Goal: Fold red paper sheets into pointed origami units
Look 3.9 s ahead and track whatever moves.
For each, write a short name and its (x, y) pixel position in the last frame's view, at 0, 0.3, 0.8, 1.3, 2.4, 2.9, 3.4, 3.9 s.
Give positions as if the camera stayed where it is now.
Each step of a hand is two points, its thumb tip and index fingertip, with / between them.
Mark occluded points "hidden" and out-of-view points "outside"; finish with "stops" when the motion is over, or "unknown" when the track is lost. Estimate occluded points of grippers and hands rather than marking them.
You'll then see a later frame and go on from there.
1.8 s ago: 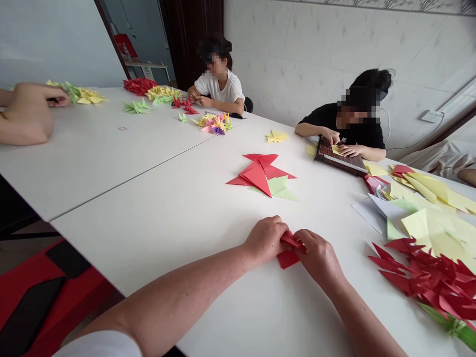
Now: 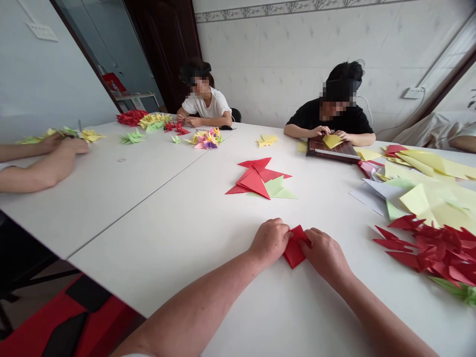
right hand: (308, 241)/(314, 250) (309, 242)/(312, 248) (307, 234)/(301, 235) (304, 227)/(304, 222) (307, 247)/(310, 256) (312, 259)/(307, 246) (318, 259)/(312, 250) (315, 263)/(302, 248)

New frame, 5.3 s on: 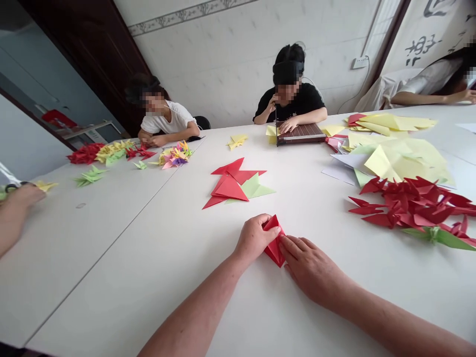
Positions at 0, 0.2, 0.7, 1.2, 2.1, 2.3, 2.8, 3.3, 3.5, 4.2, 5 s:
left hand: (277, 228)/(271, 233) (280, 226)/(278, 228) (279, 219)/(273, 228) (279, 221)/(270, 231) (258, 237)/(264, 228) (262, 232)/(268, 227) (256, 238)/(261, 223) (261, 247)/(264, 231) (257, 258)/(267, 243) (259, 276)/(268, 252) (265, 287)/(267, 266)
right hand: (291, 260)/(276, 251) (291, 259)/(277, 253) (290, 259)/(278, 247) (290, 261)/(277, 246) (290, 262)/(277, 265) (288, 265)/(268, 261) stops

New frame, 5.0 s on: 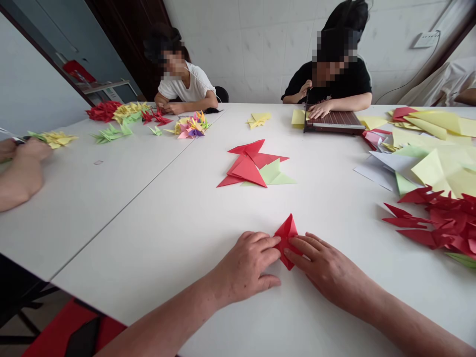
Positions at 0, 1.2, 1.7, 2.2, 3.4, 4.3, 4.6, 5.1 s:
left hand: (280, 281)/(284, 261) (283, 226)/(273, 227) (289, 219)/(287, 217) (292, 213)/(289, 212) (286, 216)/(287, 206) (279, 222)/(286, 204) (282, 220)/(288, 208) (292, 216)/(287, 216)

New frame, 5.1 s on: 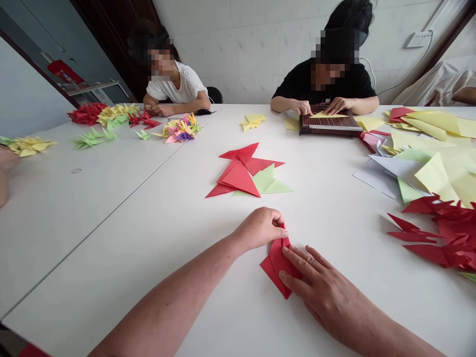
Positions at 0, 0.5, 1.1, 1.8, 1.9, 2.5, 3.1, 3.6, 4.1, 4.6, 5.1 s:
left hand: (288, 234)/(283, 233) (288, 230)/(281, 230) (281, 232)/(284, 229) (285, 228)/(285, 236) (283, 227)/(284, 235) (283, 228)/(285, 222) (283, 307)/(290, 245) (286, 275)/(292, 230) (279, 297)/(284, 239) (285, 288)/(284, 231) (280, 248)/(289, 232)
right hand: (303, 283)/(281, 275) (303, 284)/(281, 275) (303, 285)/(282, 277) (301, 285)/(281, 276) (301, 286)/(281, 276) (304, 286)/(278, 275) (305, 287)/(279, 278) (303, 286)/(276, 269) (299, 292)/(281, 270) stops

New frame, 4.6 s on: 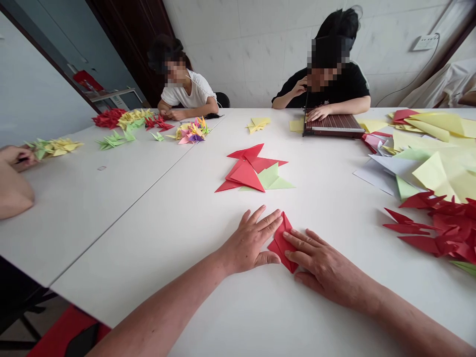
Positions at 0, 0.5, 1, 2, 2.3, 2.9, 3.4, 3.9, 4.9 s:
red folded paper sheet: (283, 243) (283, 246) (288, 248) (285, 236) (282, 233) (289, 243) (294, 251) (308, 247) (306, 259)
left hand: (284, 265)/(284, 219) (281, 234)/(290, 221) (277, 233)/(289, 221) (278, 236)/(278, 221) (276, 270)/(281, 240) (281, 242)/(286, 228) (283, 252)/(283, 237) (305, 255)/(302, 245) (289, 263)/(292, 274)
right hand: (298, 271)/(283, 258) (299, 274)/(281, 254) (308, 302)/(291, 274) (300, 283)/(294, 248) (296, 274)/(290, 241) (306, 272)/(294, 249) (313, 258)/(315, 232) (318, 255)/(314, 257) (327, 295)/(314, 277)

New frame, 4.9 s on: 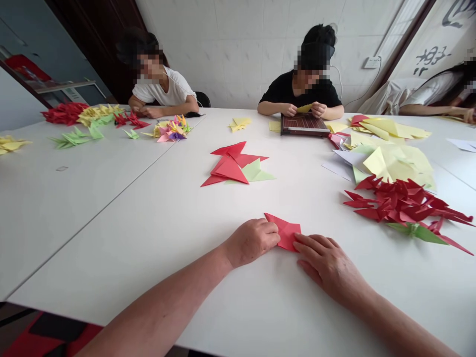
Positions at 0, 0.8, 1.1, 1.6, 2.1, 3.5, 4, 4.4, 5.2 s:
left hand: (272, 237)/(275, 247) (276, 236)/(274, 240) (275, 232)/(273, 239) (273, 231)/(274, 239) (275, 230)/(274, 240) (271, 228)/(280, 227) (278, 237)/(283, 221) (277, 243)/(285, 233) (271, 245)/(277, 236)
right hand: (302, 257)/(292, 246) (304, 266)/(291, 259) (306, 264)/(296, 264) (310, 267)/(297, 265) (310, 267)/(294, 260) (294, 279)/(283, 255) (290, 284)/(281, 258) (277, 283)/(272, 252) (298, 248)/(286, 243)

